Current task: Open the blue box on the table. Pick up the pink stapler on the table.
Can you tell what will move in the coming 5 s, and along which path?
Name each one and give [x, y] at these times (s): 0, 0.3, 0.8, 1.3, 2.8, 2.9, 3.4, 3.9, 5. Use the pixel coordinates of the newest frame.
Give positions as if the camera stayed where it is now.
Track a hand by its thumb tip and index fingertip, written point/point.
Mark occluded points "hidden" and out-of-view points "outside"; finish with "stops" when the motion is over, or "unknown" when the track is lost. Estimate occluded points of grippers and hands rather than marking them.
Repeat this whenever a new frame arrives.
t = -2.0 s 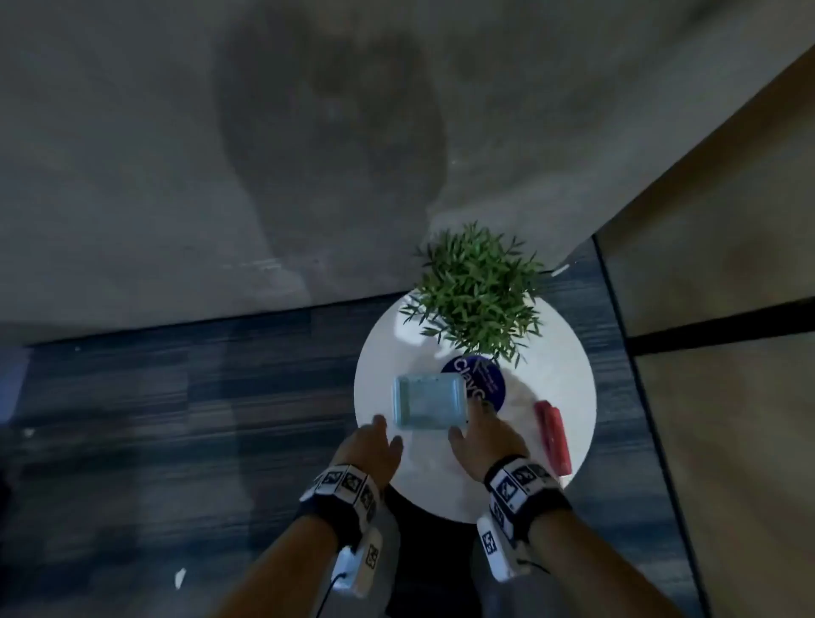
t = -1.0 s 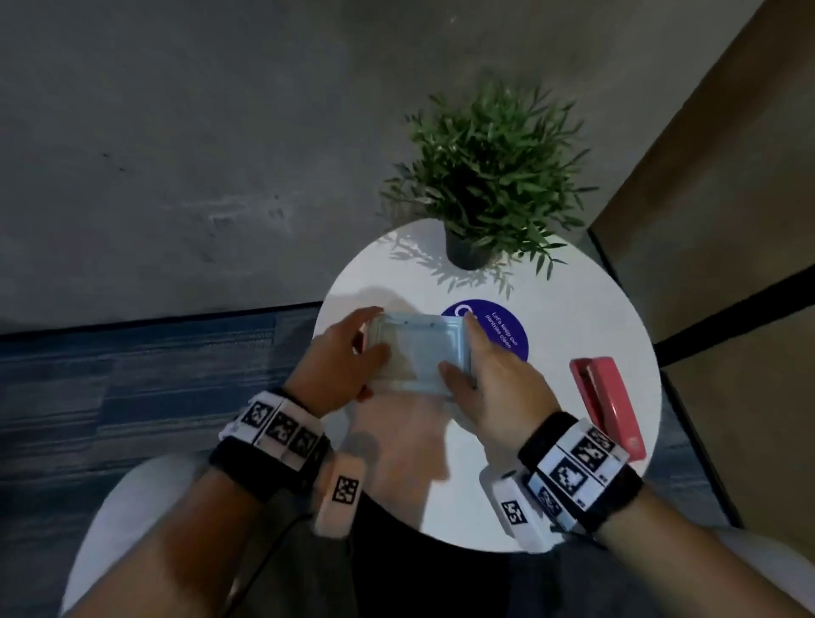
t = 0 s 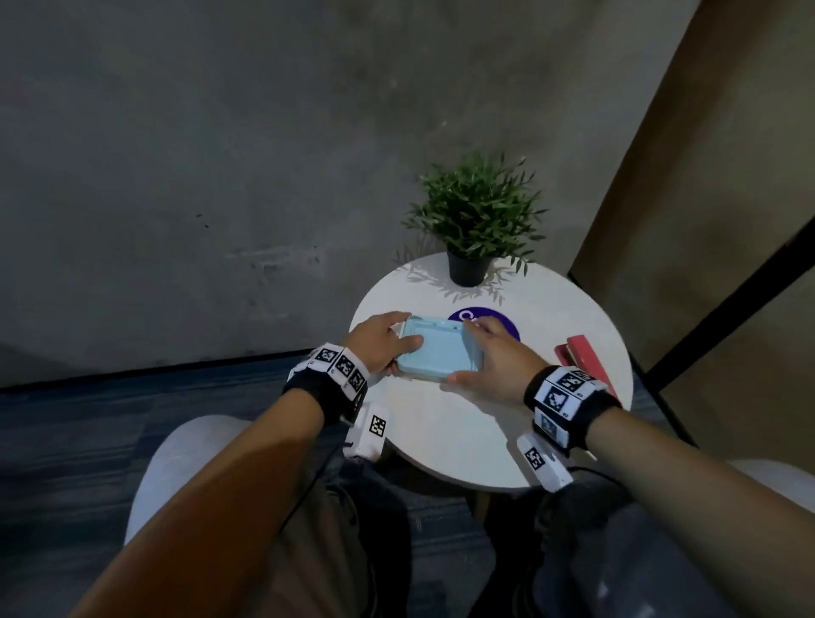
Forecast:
light blue box lid: [437, 347] [440, 346] [443, 347] [441, 343] [443, 341] [443, 341] [441, 291] [438, 286] [464, 291]
clear plastic box of staples: [430, 375] [434, 369] [433, 371] [442, 368] [448, 369] [450, 369] [447, 344] [445, 336] [477, 343]
left hand: [424, 338]/[414, 324] [404, 323]/[420, 325] [383, 340]/[412, 325] [410, 337]/[403, 329] [428, 370]/[414, 310] [428, 369]/[414, 312] [428, 310]/[411, 289] [424, 310]/[415, 300] [470, 369]/[472, 323]
right hand: [446, 377]/[468, 321] [448, 375]/[468, 318] [453, 375]/[470, 318] [461, 351]/[468, 316] [458, 379]/[461, 334] [458, 379]/[461, 334] [459, 377]/[465, 333] [455, 377]/[462, 327] [539, 343]/[547, 314]

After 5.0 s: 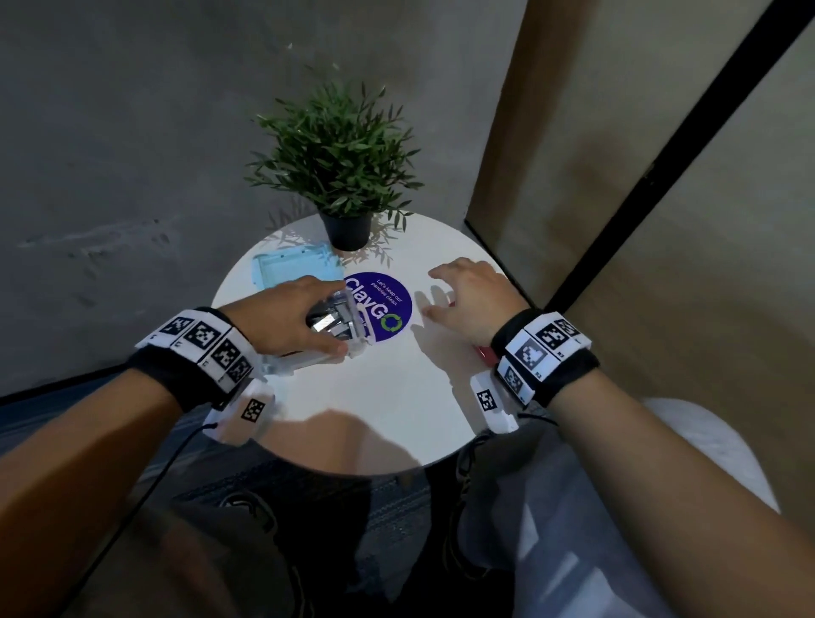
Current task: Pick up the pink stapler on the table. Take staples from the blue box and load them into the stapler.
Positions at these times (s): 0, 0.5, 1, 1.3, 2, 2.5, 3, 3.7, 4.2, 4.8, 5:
pink stapler: [486, 353] [465, 313] [420, 298] [419, 294] [409, 292] [413, 275] [399, 240] [405, 293] [413, 274] [405, 287] [403, 288]
left hand: [350, 348]/[352, 293] [353, 338]/[350, 289] [407, 261]/[413, 268] [401, 256]/[398, 270] [391, 236]/[392, 266] [357, 217]/[366, 244] [307, 207]/[336, 204] [326, 224]/[349, 220] [318, 320]/[319, 324] [320, 322]/[323, 304] [319, 314]/[317, 315]
right hand: [424, 306]/[431, 272] [449, 304]/[471, 299] [394, 287]/[402, 278] [396, 283]/[408, 272] [392, 260]/[392, 248] [428, 227]/[440, 211] [466, 255]/[478, 236] [390, 296]/[395, 304] [401, 279]/[412, 287] [395, 291]/[406, 297] [393, 293]/[404, 299]

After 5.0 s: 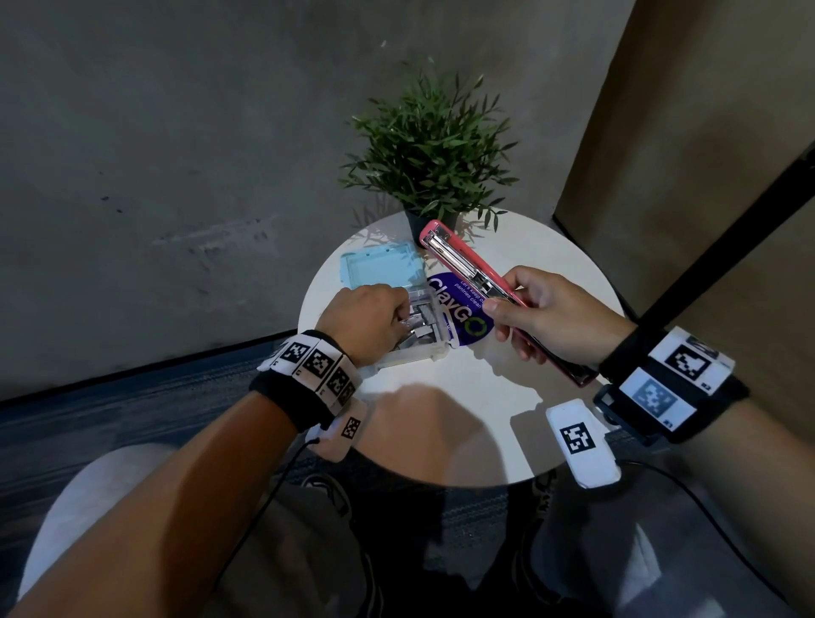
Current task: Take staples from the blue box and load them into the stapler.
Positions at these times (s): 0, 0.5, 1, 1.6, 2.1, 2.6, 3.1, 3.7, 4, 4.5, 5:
pink stapler: [497, 296] [499, 298] [501, 297] [499, 301] [497, 304] [494, 312] [485, 316] [481, 319] stops
strip of metal staples: hidden hidden hidden [381, 323] [376, 310] [386, 254] [397, 256] [397, 263] [397, 264] [398, 268] [399, 270]
left hand: [403, 316]/[401, 317] [409, 308]/[403, 313] [402, 320]/[405, 309] [383, 321]/[377, 313] [375, 311]/[387, 308] [379, 263]/[388, 247] [385, 249]/[392, 239] [393, 266]/[404, 250] [392, 261]/[403, 248] [394, 263]/[402, 252] [395, 265]/[403, 255]
right hand: [483, 300]/[494, 306] [485, 302]/[494, 307] [486, 302]/[497, 307] [484, 307]/[495, 311] [483, 309]/[493, 314] [478, 314]/[488, 322] [470, 321]/[478, 331] [468, 325]/[473, 333] stops

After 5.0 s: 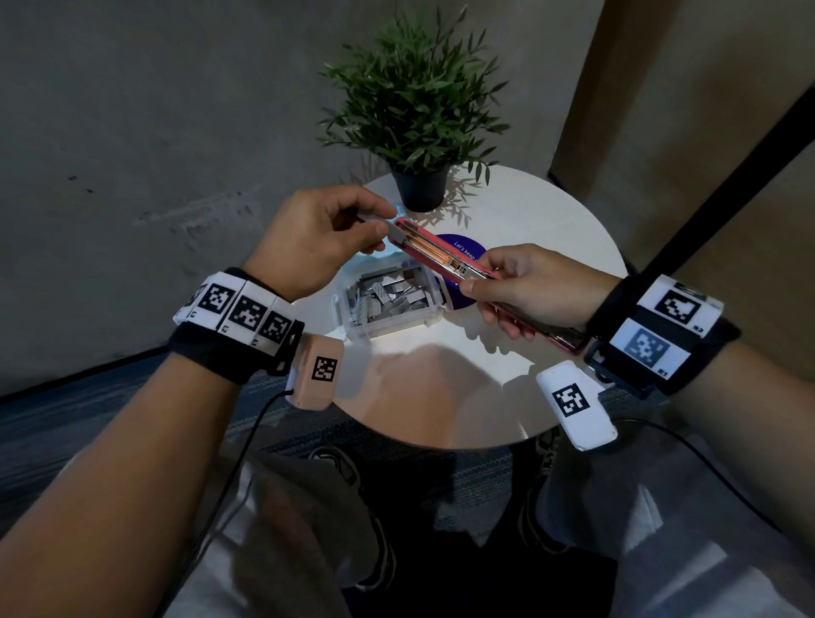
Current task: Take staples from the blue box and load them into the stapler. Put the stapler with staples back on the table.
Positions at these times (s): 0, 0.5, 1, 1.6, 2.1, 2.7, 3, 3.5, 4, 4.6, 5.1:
pink stapler: [475, 278] [475, 280] [473, 281] [474, 280] [475, 276] [481, 278] [483, 266] [452, 251] [470, 247] [472, 249] [471, 261]
strip of metal staples: [388, 231] [390, 233] [393, 233] [410, 245] [422, 246] [417, 255] [414, 254] hidden hidden hidden hidden
left hand: [383, 225]/[391, 214] [384, 226]/[392, 216] [397, 223]/[397, 201] [415, 230]/[411, 200] [407, 226]/[419, 211] [425, 266]/[433, 244] [423, 263]/[427, 244] [440, 266]/[445, 238] [452, 279]/[439, 217] [443, 277]/[437, 226] [449, 278]/[445, 228]
right hand: [460, 284]/[468, 293] [458, 287]/[468, 296] [456, 286]/[468, 295] [454, 288]/[465, 295] [459, 284]/[468, 292] [476, 288]/[473, 278] [525, 244]/[517, 246] [489, 240]/[489, 220] [479, 232]/[477, 251] [479, 277]/[474, 232] [465, 293]/[462, 245]

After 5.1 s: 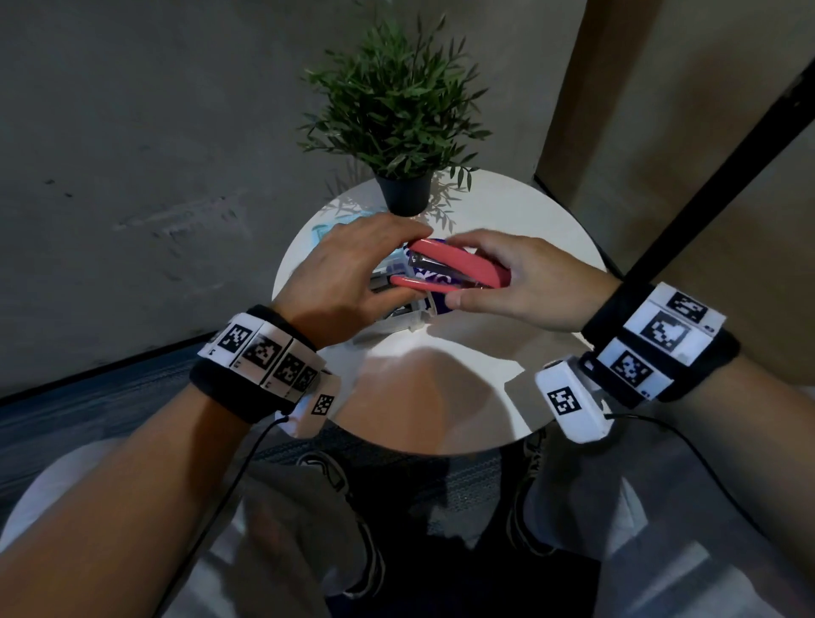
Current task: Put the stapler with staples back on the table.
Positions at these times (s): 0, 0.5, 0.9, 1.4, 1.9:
clear plastic box of staples: [397, 311] [397, 311] [387, 294] stops
pink stapler: [452, 266] [465, 275] [505, 258] [509, 250] [504, 255]
left hand: [430, 284]/[426, 233] [428, 309]/[414, 219] [406, 321]/[384, 252] [405, 320]/[387, 253] [405, 320]/[386, 265]
right hand: [446, 299]/[443, 250] [457, 305]/[472, 285] [491, 279]/[518, 267] [510, 275]/[532, 252] [503, 281]/[527, 238]

